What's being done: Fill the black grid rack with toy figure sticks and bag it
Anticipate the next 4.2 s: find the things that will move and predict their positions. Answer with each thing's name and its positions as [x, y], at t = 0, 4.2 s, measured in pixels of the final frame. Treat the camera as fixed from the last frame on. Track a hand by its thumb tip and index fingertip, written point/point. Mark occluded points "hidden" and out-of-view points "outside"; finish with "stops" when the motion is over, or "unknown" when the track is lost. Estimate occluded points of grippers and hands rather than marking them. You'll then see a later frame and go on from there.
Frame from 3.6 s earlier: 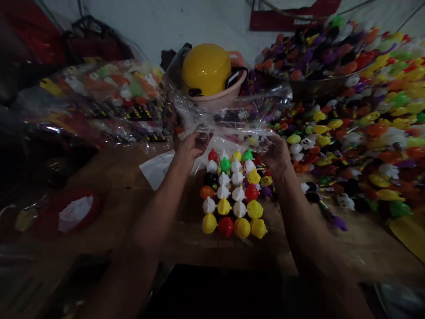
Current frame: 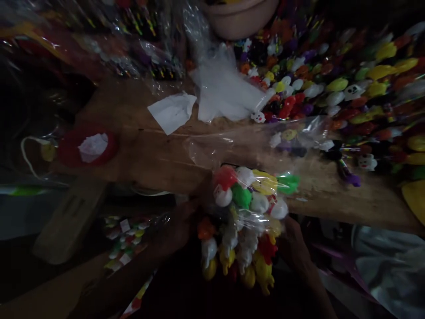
black grid rack filled with toy figure sticks: [242, 226] [249, 157]
clear plastic bag: [247, 177] [250, 165]
left hand: [205, 205]/[211, 211] [176, 203]/[164, 183]

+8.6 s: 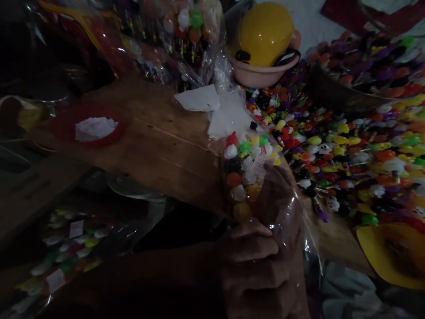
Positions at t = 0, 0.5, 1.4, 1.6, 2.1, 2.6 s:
clear plastic bag: [261, 190] [264, 188] [267, 195] [268, 194] [267, 199] [261, 203]
small white paper label: hidden [262, 163] [268, 175] [269, 177] [272, 183] [272, 183]

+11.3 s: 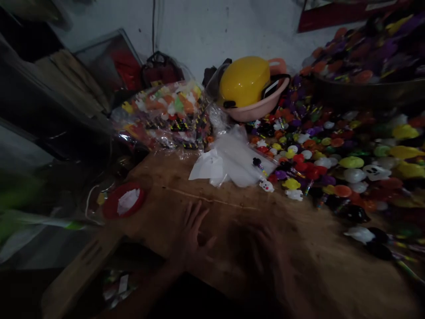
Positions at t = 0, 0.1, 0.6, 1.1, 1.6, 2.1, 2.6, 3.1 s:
black toy figure stick: [258, 162] [258, 162] [248, 176] [257, 203] [268, 240] stops
yellow toy figure stick: hidden hidden hidden hidden [338, 196] [333, 185] [303, 261] [286, 203]
flat clear plastic bag: [240, 159] [240, 159] [240, 159] [237, 181] [234, 186] [235, 176] [235, 176] [228, 173]
left hand: [212, 234]/[208, 210] [213, 233]/[208, 209] [217, 206]/[218, 187] [230, 201]/[219, 180] [221, 183]/[214, 166] [267, 237]/[282, 227] [279, 295]/[291, 286] [234, 201]/[238, 194]
right hand: [253, 238]/[243, 226] [256, 208]/[247, 198] [236, 182]/[236, 186] [227, 232]/[224, 228] [318, 209]/[324, 207] [326, 201]/[326, 196] [312, 280]/[308, 273] [358, 248]/[366, 233]

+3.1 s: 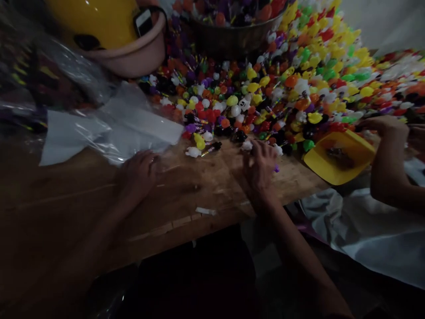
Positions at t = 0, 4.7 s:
flat clear plastic bag: [126, 131] [138, 136]
left hand: [153, 163]/[157, 155] [198, 164]/[198, 151]

